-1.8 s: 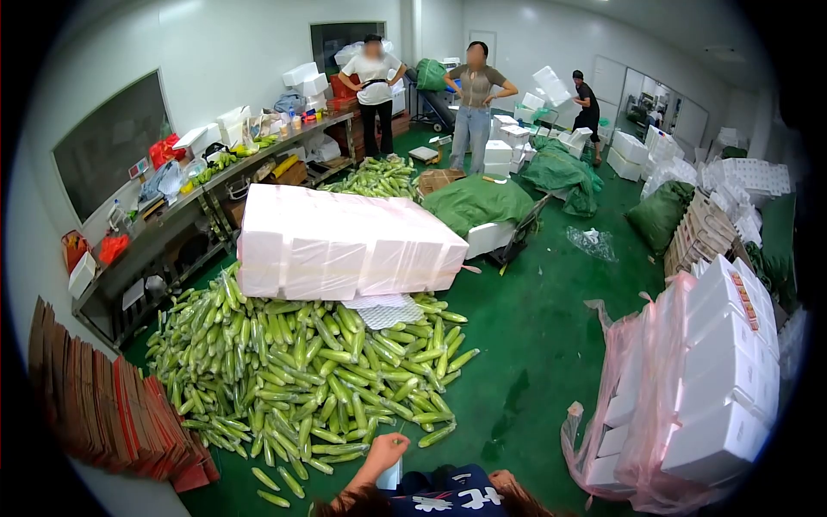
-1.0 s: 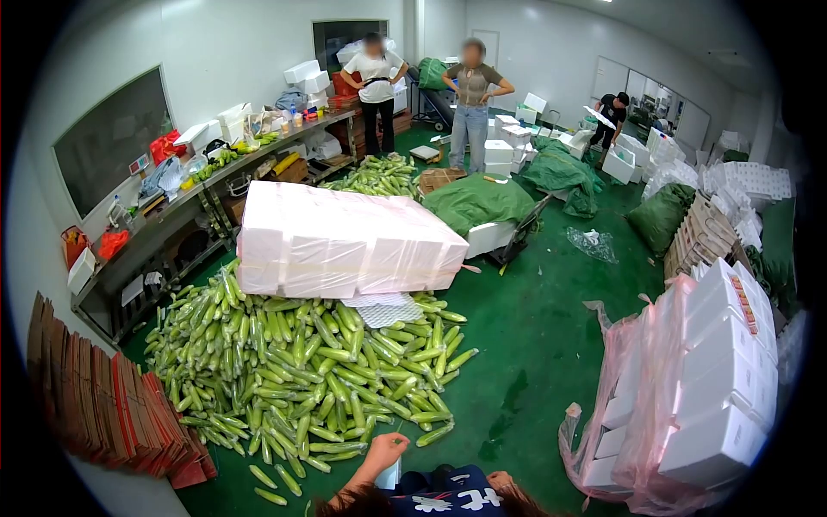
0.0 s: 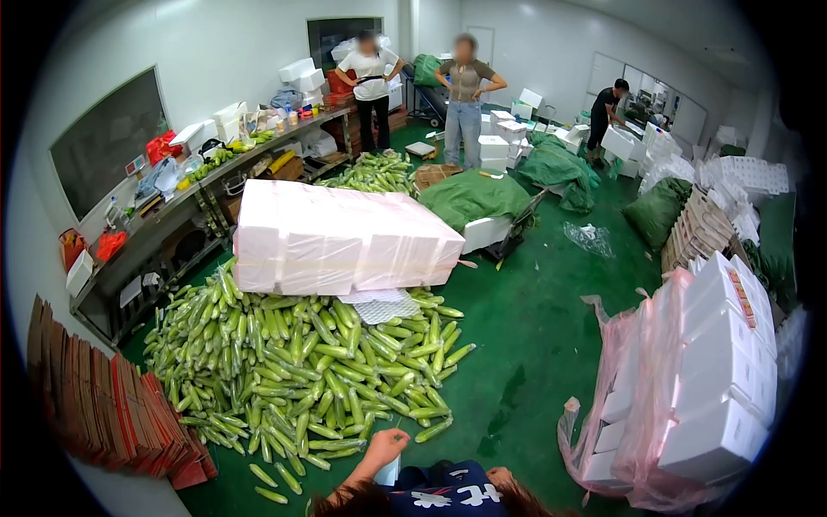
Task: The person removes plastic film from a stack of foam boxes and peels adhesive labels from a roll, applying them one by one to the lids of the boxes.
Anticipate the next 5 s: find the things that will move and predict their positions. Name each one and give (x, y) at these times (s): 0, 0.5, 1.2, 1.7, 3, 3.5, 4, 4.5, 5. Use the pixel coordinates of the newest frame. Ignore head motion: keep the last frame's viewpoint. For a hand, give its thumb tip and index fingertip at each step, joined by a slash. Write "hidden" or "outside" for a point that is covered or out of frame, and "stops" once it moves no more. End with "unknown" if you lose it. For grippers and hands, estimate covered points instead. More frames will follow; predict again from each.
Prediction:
label strip with blue backing: (388, 472) (387, 471) (390, 470) (402, 468) (453, 445) (469, 454) (448, 448) (459, 455) (445, 442)
left hand: (405, 441)/(405, 439) (407, 440)/(407, 438) (411, 437)/(412, 435) (418, 431)/(420, 428) (359, 461)/(357, 459) (350, 470)/(349, 471) (346, 473)/(346, 474) (343, 471)/(343, 473) (336, 479)/(336, 482)
right hand: (485, 475)/(484, 475) (486, 474)/(486, 475) (453, 451)/(460, 442) (410, 453)/(410, 440) (457, 439)/(461, 436) (469, 442)/(473, 441) (458, 447)/(463, 447) (458, 442)/(463, 441) (453, 435)/(457, 434)

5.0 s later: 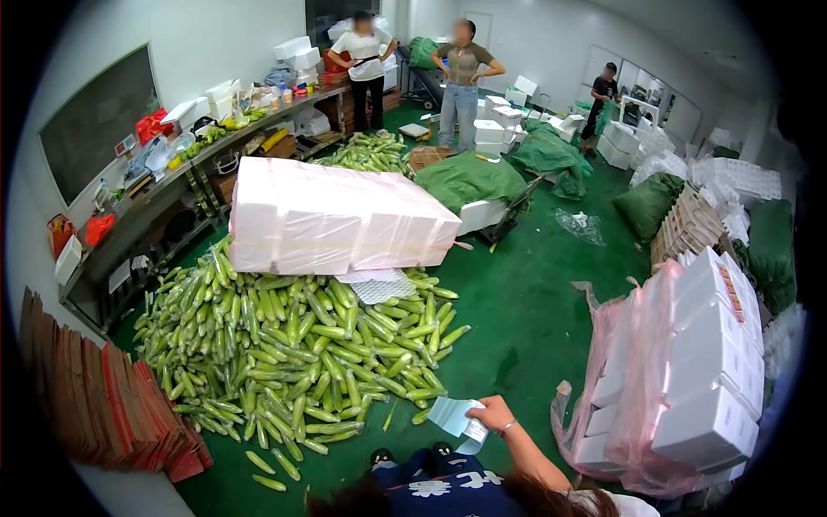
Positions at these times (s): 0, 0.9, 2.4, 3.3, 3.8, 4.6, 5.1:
label strip with blue backing: (459, 421) (377, 454) (394, 429) outside hidden hidden hidden
left hand: (343, 465)/(343, 467) (366, 414)/(375, 407) (322, 416)/(329, 434) outside/(343, 511) unknown
right hand: (468, 413)/(471, 412) (383, 449)/(386, 444) (445, 401)/(442, 393) (364, 515)/(354, 516) unknown

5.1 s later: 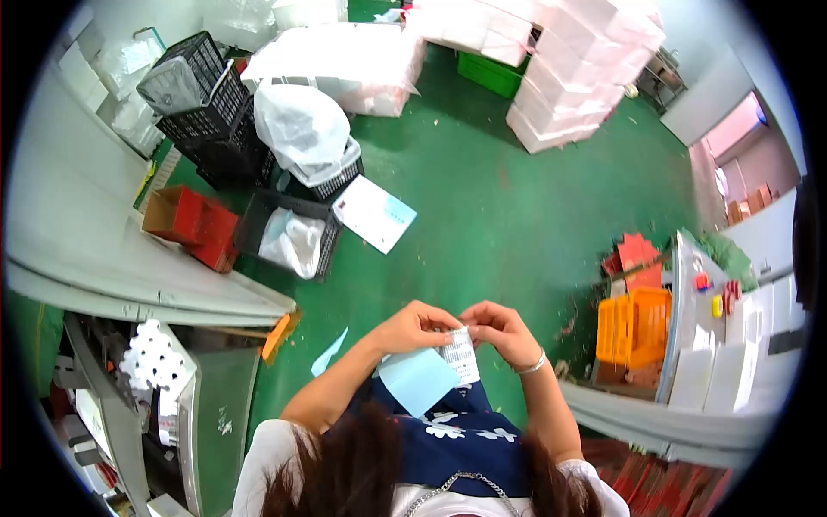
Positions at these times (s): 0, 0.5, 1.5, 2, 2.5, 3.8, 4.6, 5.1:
label strip with blue backing: (428, 370) (423, 79) outside (308, 25) (313, 58) (324, 52) (296, 7) outside
white printed label: hidden hidden (337, 6) (319, 11) (330, 64) hidden hidden hidden
left hand: (449, 341)/(461, 331) (433, 69)/(440, 73) outside (302, 26)/(305, 28) (298, 65)/(300, 66) (301, 38)/(301, 39) (288, 7)/(286, 11) outside
right hand: (472, 327)/(464, 319) (455, 59)/(446, 58) outside outside (328, 57)/(325, 58) (318, 65)/(319, 70) (289, 3)/(288, 6) outside

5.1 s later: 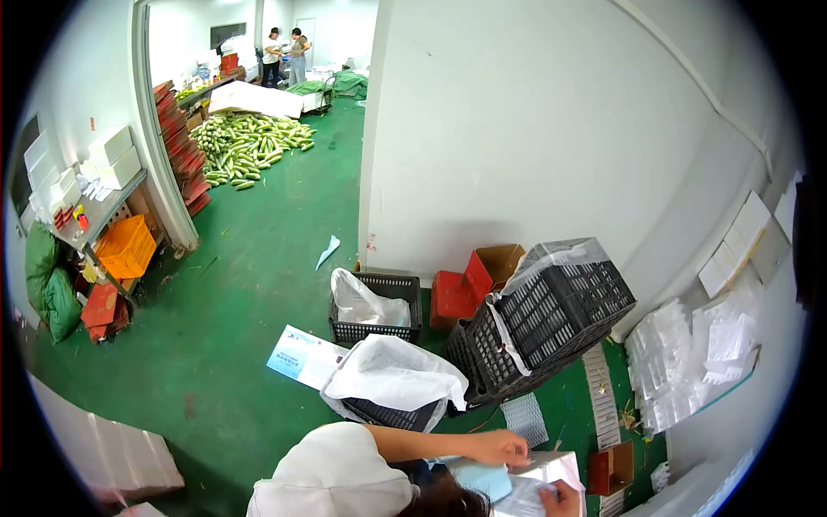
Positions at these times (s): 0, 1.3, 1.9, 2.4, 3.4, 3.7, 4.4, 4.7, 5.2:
label strip with blue backing: (498, 485) (536, 511) outside outside (532, 468) (544, 489) outside outside outside
left hand: (523, 463)/(517, 462) (536, 512)/(541, 510) outside outside (554, 482)/(550, 483) (550, 490)/(546, 492) outside outside outside
right hand: (551, 492)/(548, 491) outside outside outside outside outside outside outside outside

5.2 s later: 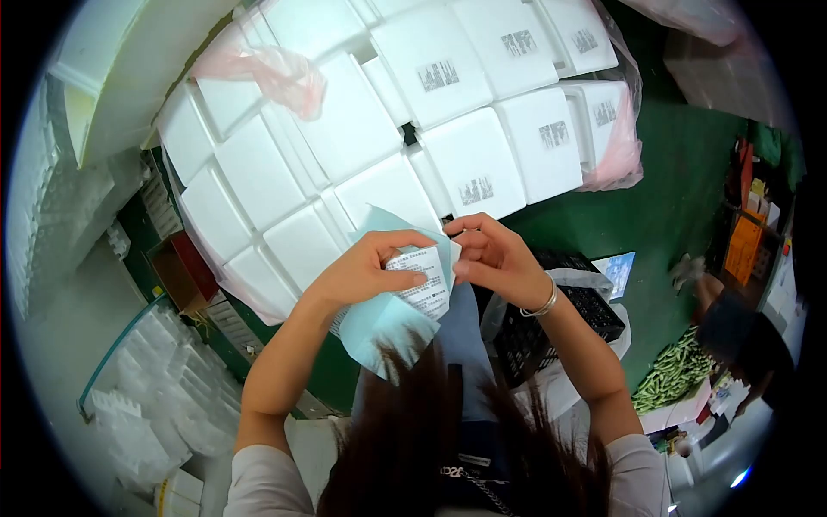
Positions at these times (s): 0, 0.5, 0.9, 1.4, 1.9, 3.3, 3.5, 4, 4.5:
label strip with blue backing: (398, 291) (412, 303) (404, 257) (391, 260) (387, 260) (384, 313) (385, 313) (403, 357) (382, 342)
white printed label: (437, 269) (494, 284) (464, 206) (434, 208) (435, 208) (432, 198) stops
white printed label: hidden hidden hidden hidden hidden (396, 307) (397, 298) (406, 339) (418, 352)
left hand: (425, 280)/(436, 253) (407, 301)/(414, 283) (417, 219)/(428, 197) (394, 230)/(417, 208) (392, 230)/(418, 208) (379, 261)/(371, 280) (385, 270)/(378, 286) (411, 309)/(408, 309) (393, 302)/(390, 313)
right hand: (460, 265)/(451, 236) (516, 266)/(510, 259) (477, 215)/(481, 208) (439, 212)/(444, 214) (437, 215)/(458, 225) (411, 296)/(410, 294) (415, 293)/(424, 285) (414, 343)/(422, 329) (428, 361)/(426, 358)

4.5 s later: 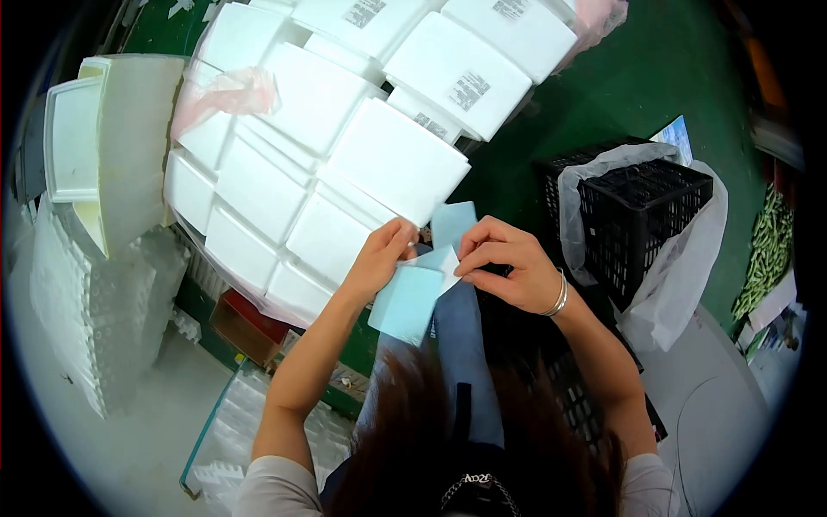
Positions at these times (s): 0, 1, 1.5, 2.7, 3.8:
label strip with blue backing: (416, 287) (351, 314) (381, 306) (484, 297) (392, 288)
white printed label: (447, 269) (396, 144) hidden (402, 157) (402, 157)
left hand: (407, 228)/(413, 246) (383, 287)/(380, 295) (371, 285)/(371, 294) (520, 209)/(512, 258) (220, 137)/(236, 260)
right hand: (471, 280)/(463, 273) (411, 124)/(430, 101) (383, 127)/(374, 129) (507, 329)/(502, 313) (446, 295)/(377, 281)

